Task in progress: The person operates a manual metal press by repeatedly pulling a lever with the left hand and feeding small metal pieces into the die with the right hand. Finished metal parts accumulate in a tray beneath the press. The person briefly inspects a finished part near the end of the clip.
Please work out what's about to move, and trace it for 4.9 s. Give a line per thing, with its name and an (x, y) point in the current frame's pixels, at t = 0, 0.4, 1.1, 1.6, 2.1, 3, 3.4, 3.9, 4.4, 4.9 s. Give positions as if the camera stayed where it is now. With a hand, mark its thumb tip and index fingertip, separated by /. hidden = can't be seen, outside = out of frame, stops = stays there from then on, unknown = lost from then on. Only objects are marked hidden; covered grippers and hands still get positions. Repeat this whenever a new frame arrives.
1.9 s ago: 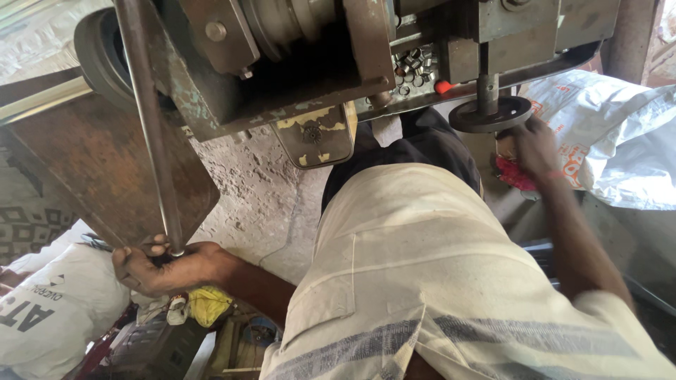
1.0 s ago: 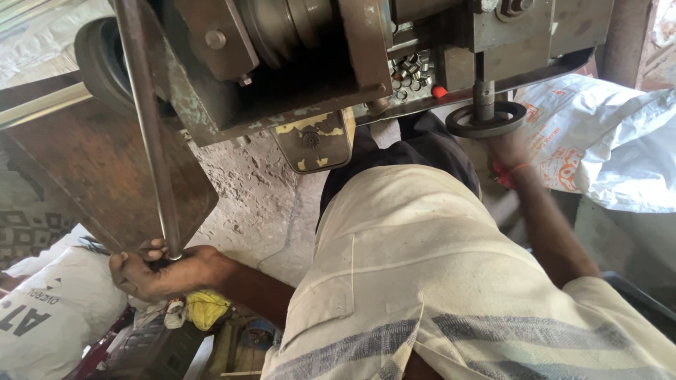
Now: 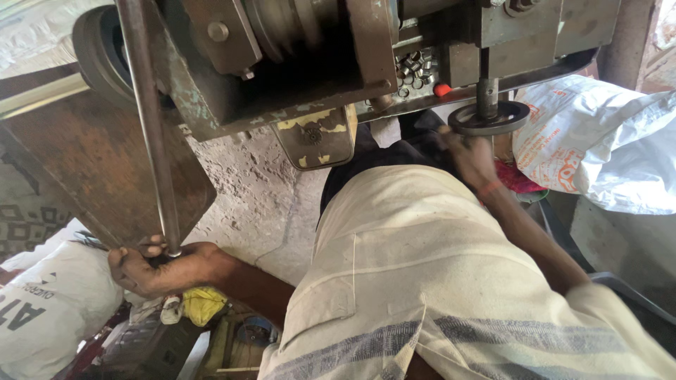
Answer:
left hand: (125, 257)/(116, 247) (126, 256)/(115, 245) (126, 257)/(114, 249) (124, 258)/(112, 247) (128, 259)/(116, 251) (122, 256)/(111, 247) (121, 256)/(111, 247) (121, 257)/(112, 248) (125, 256)/(114, 247) (150, 253)/(145, 246)
right hand: (458, 124)/(460, 127) (471, 158)/(465, 155) (491, 121)/(487, 120) (552, 104)/(508, 117) (459, 131)/(462, 136) (459, 144)/(454, 142) (454, 137)/(452, 134) (550, 99)/(504, 116) (456, 123)/(464, 124) (476, 133)/(467, 121)

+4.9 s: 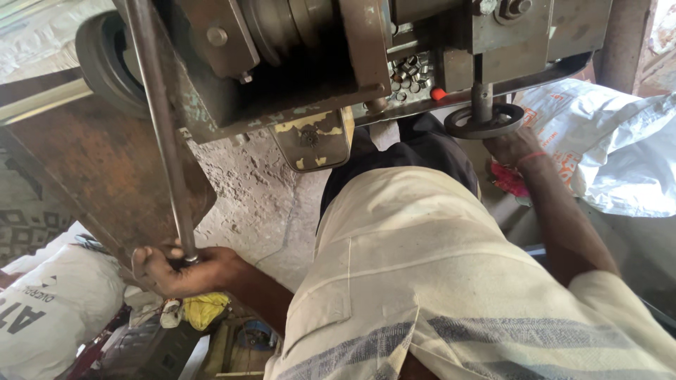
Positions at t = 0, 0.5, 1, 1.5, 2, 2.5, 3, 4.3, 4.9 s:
long steel lever: (163, 126) (149, 123) (150, 123) (154, 125) (151, 125) (153, 126) (151, 124) (162, 125) (153, 124)
left hand: (155, 254)/(150, 247) (128, 259)/(117, 250) (128, 257)/(119, 248) (132, 257)/(121, 248) (138, 260)/(127, 249) (128, 256)/(120, 249) (128, 257)/(118, 249) (164, 248)/(151, 250) (129, 257)/(119, 250)
right hand: (474, 136)/(465, 125) (490, 126)/(486, 113) (547, 103)/(504, 118) (477, 127)/(470, 139) (466, 153)/(455, 139) (471, 139)/(464, 129) (527, 115)/(491, 123) (477, 135)/(472, 128) (464, 131)/(466, 128)

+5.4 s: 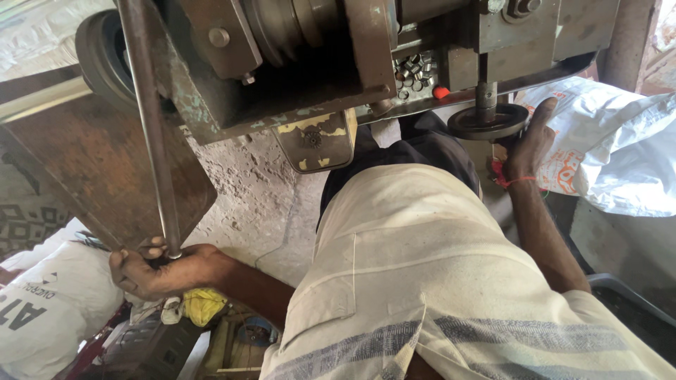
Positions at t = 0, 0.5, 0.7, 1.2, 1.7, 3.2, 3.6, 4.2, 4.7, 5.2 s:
black handwheel: (488, 120) (487, 119) (490, 119) (488, 119) (487, 120) (486, 121) (489, 121) (492, 117) (489, 120) (473, 124)
left hand: (126, 259)/(116, 250) (130, 257)/(118, 247) (131, 259)/(120, 247) (130, 262)/(122, 250) (127, 257)/(117, 249) (154, 252)/(144, 249) (128, 259)/(119, 248) (129, 260)/(119, 248) (131, 261)/(118, 250) (135, 257)/(123, 248)
right hand: (550, 101)/(504, 116) (463, 127)/(463, 135) (509, 135)/(501, 136) (467, 138)/(464, 132) (463, 135)/(458, 137) (474, 135)/(471, 130) (496, 133)/(488, 125) (554, 105)/(509, 118) (466, 128)/(462, 128) (458, 146)/(447, 140)

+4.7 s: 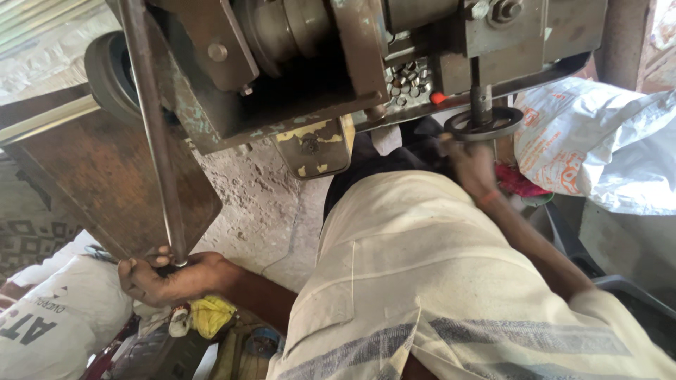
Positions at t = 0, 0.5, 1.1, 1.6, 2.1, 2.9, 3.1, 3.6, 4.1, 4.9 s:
long steel lever: (154, 132) (148, 139) (193, 157) (217, 174) (219, 172) (206, 163) (210, 164) (219, 174) (222, 174) (227, 170)
black handwheel: (483, 122) (468, 125) (453, 120) (443, 153) stops
shiny metal ring: hidden hidden hidden hidden hidden (435, 139) (435, 135) (426, 135) (405, 139) (400, 144)
left hand: (136, 267)/(123, 256) (139, 263)/(128, 254) (224, 233)/(212, 221) (242, 228)/(226, 214) (247, 229)/(230, 216) (243, 229)/(225, 215) (244, 227)/(226, 214) (248, 227)/(231, 213) (246, 221)/(229, 209) (251, 220)/(234, 208)
right hand: (461, 131)/(458, 131) (454, 148)/(444, 143) (464, 137)/(456, 128) unknown

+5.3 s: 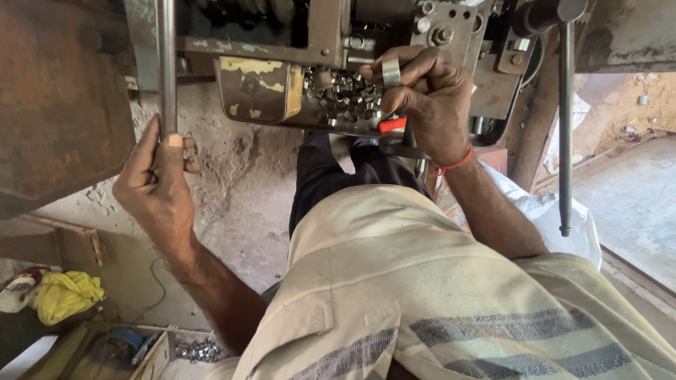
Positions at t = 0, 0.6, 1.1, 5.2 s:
long steel lever: (167, 58) (152, 34) outside (158, 39)
left hand: (173, 140)/(154, 117) (163, 133)/(147, 109) (155, 123)/(141, 102) (164, 141)/(146, 122)
right hand: (388, 96)/(398, 84) (339, 121)/(346, 100) (449, 93)/(470, 82) unknown

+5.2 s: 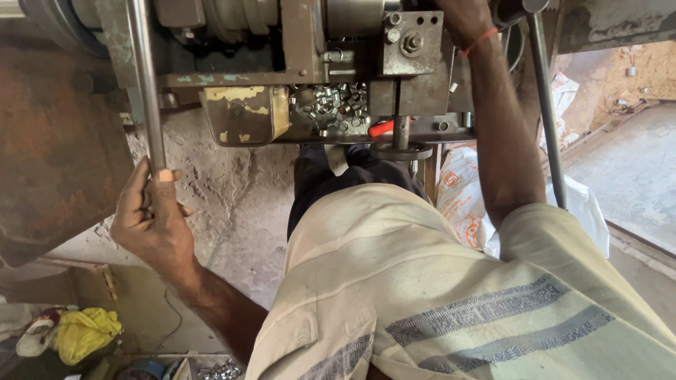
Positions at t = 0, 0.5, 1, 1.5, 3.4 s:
long steel lever: (146, 79) (136, 61) (136, 51) (126, 34) (122, 24)
left hand: (164, 173)/(146, 157) (156, 170)/(140, 152) (153, 167)/(136, 150) (147, 163)/(133, 145) (144, 164)/(125, 147)

